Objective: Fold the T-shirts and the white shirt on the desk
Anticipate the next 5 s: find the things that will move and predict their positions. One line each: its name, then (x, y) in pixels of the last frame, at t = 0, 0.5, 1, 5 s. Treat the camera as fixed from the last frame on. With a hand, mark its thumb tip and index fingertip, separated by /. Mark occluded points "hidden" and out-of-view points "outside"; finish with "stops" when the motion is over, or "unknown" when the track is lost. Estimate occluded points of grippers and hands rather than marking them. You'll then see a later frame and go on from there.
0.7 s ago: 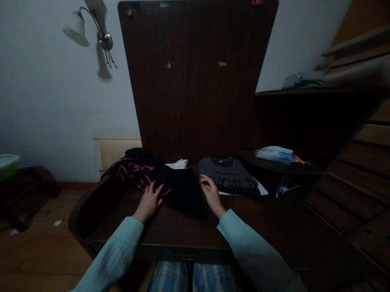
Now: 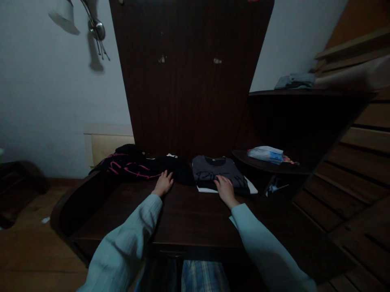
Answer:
black T-shirt with pink lettering: (143, 167) (135, 168) stops
grey T-shirt with black print: (218, 173) (233, 159) (208, 176) (194, 192)
left hand: (172, 180)/(173, 173) (172, 185)/(173, 177) (168, 175)/(175, 176) (131, 179)/(138, 178)
right hand: (215, 180)/(215, 179) (240, 174)/(235, 173) (200, 188)/(195, 183) unknown

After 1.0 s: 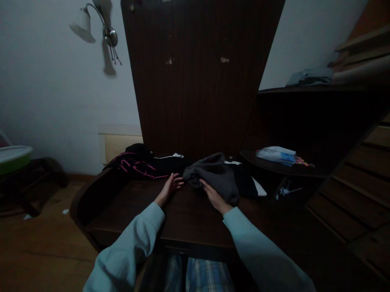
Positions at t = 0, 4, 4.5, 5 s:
grey T-shirt with black print: (213, 176) (199, 191) (214, 198) (224, 213)
left hand: (174, 174)/(181, 175) (139, 176)/(146, 176) (153, 189)/(147, 179) (148, 190)/(148, 179)

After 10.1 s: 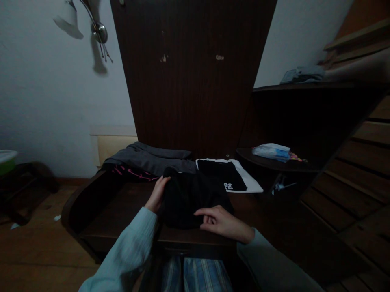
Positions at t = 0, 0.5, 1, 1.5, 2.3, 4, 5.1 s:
black T-shirt with white print: (192, 197) (189, 205) (200, 208) (193, 197) (204, 189) (198, 212) (193, 186)
left hand: (172, 179)/(172, 178) (159, 198)/(163, 195) (169, 187)/(172, 186) (152, 169)/(156, 168) (190, 182)/(186, 190) (159, 175)/(164, 174) (139, 186)/(136, 177)
right hand: (202, 220)/(196, 214) (206, 198)/(196, 193) (232, 185)/(234, 183) (226, 180)/(225, 180) (211, 149)/(207, 148) (241, 160)/(240, 157) (257, 164)/(256, 161)

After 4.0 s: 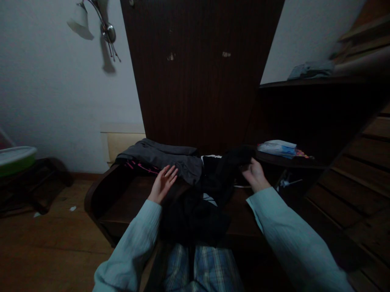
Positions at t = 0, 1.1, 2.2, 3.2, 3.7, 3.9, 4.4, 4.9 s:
black T-shirt with white print: (204, 201) (200, 177) (178, 150) (170, 148) stops
black T-shirt with yellow graphic: (224, 162) (224, 162) (224, 162) (226, 168) (231, 165) (232, 157) (198, 185) (199, 174)
left hand: (167, 168)/(172, 167) (149, 178)/(146, 170) unknown
right hand: (246, 155)/(245, 152) (261, 159)/(261, 156) (228, 144)/(225, 139) (225, 178)/(222, 174) (229, 168)/(228, 167) (231, 167)/(230, 163) (198, 186)/(198, 192) (228, 175)/(226, 169)

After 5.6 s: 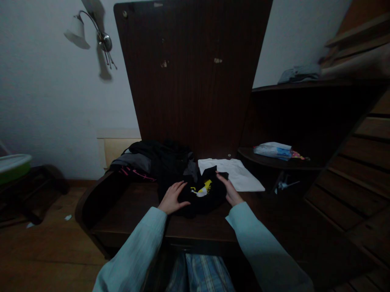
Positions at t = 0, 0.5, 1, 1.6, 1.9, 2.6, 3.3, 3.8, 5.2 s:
black T-shirt with yellow graphic: (195, 191) (189, 192) (190, 190) (180, 194) (183, 196) (183, 199) (182, 200) (181, 203) (184, 204)
left hand: (187, 200)/(186, 185) (152, 178)/(157, 178) (148, 181)/(142, 175) (199, 192)/(197, 188) (175, 180)/(176, 181) (179, 180)/(180, 182) (191, 186)/(194, 201) (200, 200)/(198, 201) (180, 182)/(181, 175)
right hand: (217, 176)/(216, 173) (220, 178)/(221, 176) (232, 176)/(233, 173) (212, 186)/(211, 186) (232, 175)/(225, 178) (212, 189)/(212, 186) (223, 183)/(223, 181) (217, 190)/(217, 191) (204, 192)/(202, 186)

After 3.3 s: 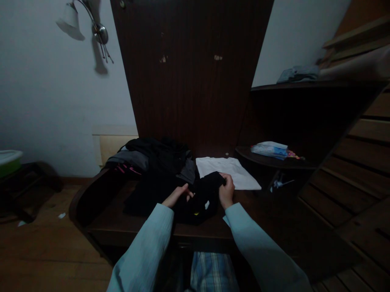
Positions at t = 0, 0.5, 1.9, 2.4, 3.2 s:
left hand: (188, 185)/(191, 200) (198, 199)/(196, 200) (178, 181)/(179, 174) (179, 178)/(187, 180) (186, 193)/(189, 194)
right hand: (220, 182)/(220, 181) (214, 189)/(215, 191) (202, 191)/(200, 185) (224, 175)/(217, 173) (219, 177)/(222, 172)

